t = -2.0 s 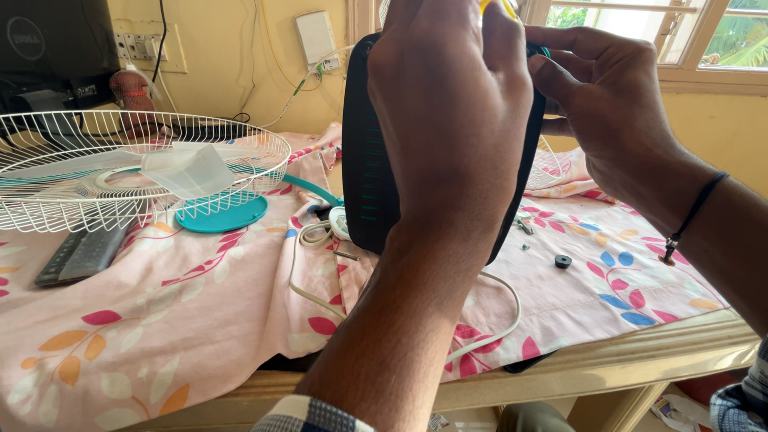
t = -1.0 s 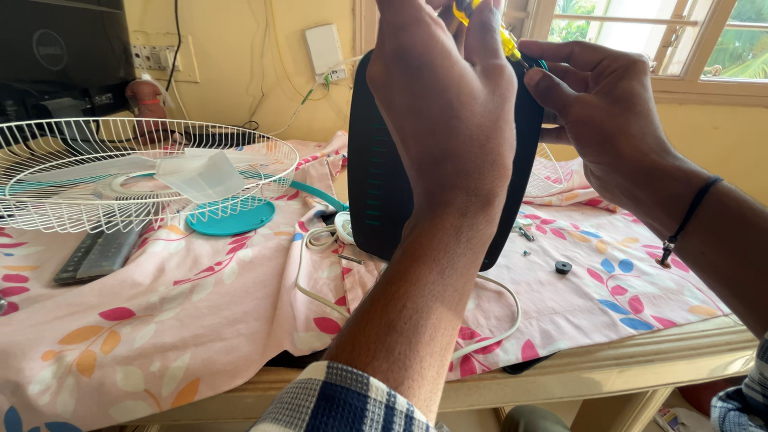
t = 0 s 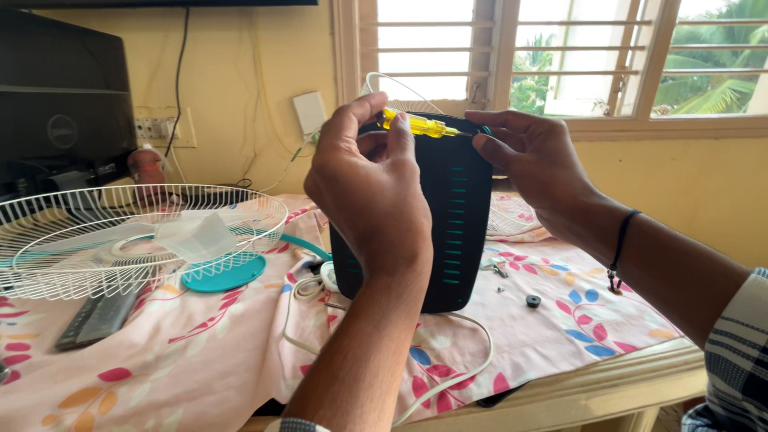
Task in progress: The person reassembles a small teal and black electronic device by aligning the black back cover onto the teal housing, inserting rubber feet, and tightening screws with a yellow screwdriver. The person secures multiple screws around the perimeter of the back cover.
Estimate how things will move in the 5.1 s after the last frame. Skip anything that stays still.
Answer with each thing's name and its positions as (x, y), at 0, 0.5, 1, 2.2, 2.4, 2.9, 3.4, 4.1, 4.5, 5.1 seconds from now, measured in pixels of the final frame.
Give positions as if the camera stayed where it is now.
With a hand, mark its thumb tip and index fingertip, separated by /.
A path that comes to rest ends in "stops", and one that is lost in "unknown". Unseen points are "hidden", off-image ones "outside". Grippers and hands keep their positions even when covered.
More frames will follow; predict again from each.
yellow screwdriver: (426, 126) (432, 122) (443, 130) (452, 121) (452, 118) (511, 147) (551, 167) (542, 162) (524, 155) (523, 148)
black and teal fan base: (437, 214) (441, 215) (448, 210) (472, 215) (473, 216) (393, 209) (418, 208) (434, 204) stops
left hand: (399, 117)/(384, 102) (411, 114)/(397, 100) (425, 122)/(415, 110) (442, 110)/(443, 87) (449, 109)/(447, 88) (512, 168)/(533, 138) (473, 171)/(473, 84) (485, 164)/(470, 118) stops
right hand: (476, 143)/(467, 121) (483, 144)/(472, 120) (489, 151)/(475, 114) (490, 153)/(479, 118) (486, 158)/(479, 120) (527, 143)/(500, 164) (561, 164)/(537, 170) (542, 161)/(533, 155) (529, 154)/(520, 145) (533, 149)/(522, 141)

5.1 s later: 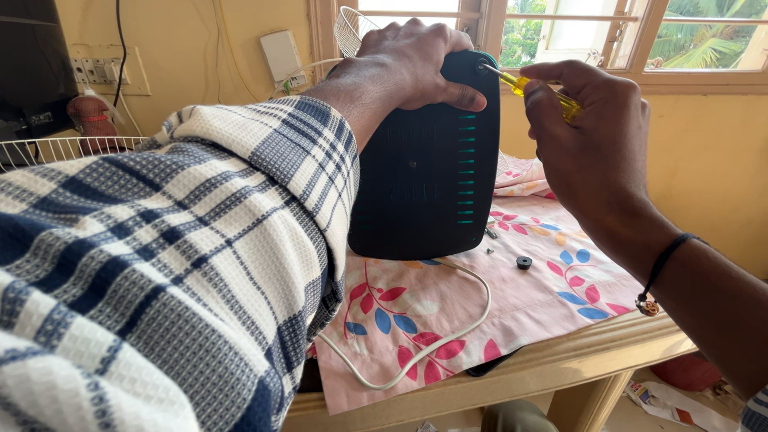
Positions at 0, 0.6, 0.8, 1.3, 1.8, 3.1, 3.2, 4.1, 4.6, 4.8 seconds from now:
left hand: (483, 111)/(464, 58) (479, 83)/(459, 53) (479, 85)/(462, 53) (479, 86)/(462, 54) (480, 87)/(461, 54) (418, 109)/(396, 52) (420, 111)/(394, 48) (472, 83)/(417, 52) (478, 84)/(421, 52) (480, 86)/(424, 55)
right hand: (538, 87)/(524, 79) (520, 71)/(524, 68) (510, 78)/(525, 67) (521, 67)/(526, 71) (524, 96)/(533, 90) (517, 81)/(515, 65) (517, 84)/(513, 68) (516, 85)/(513, 69) (515, 88)/(512, 69) (515, 92)/(509, 78)

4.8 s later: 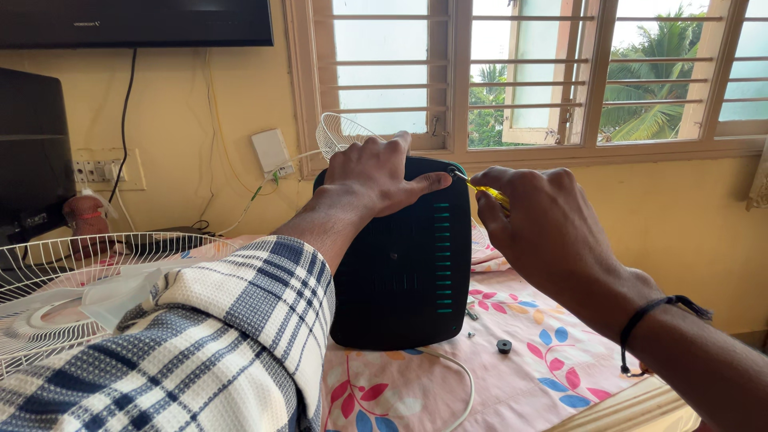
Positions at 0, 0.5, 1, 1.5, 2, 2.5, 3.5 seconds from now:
yellow screwdriver: (485, 190) (489, 193) (495, 191) (496, 193) (485, 173) (491, 181) (466, 179)
right hand: (481, 198)/(475, 182) (481, 199)/(476, 182) (488, 199)/(483, 175) (487, 200)/(481, 179) (490, 175)/(481, 165) (494, 172)/(496, 184) (474, 189)/(482, 191)

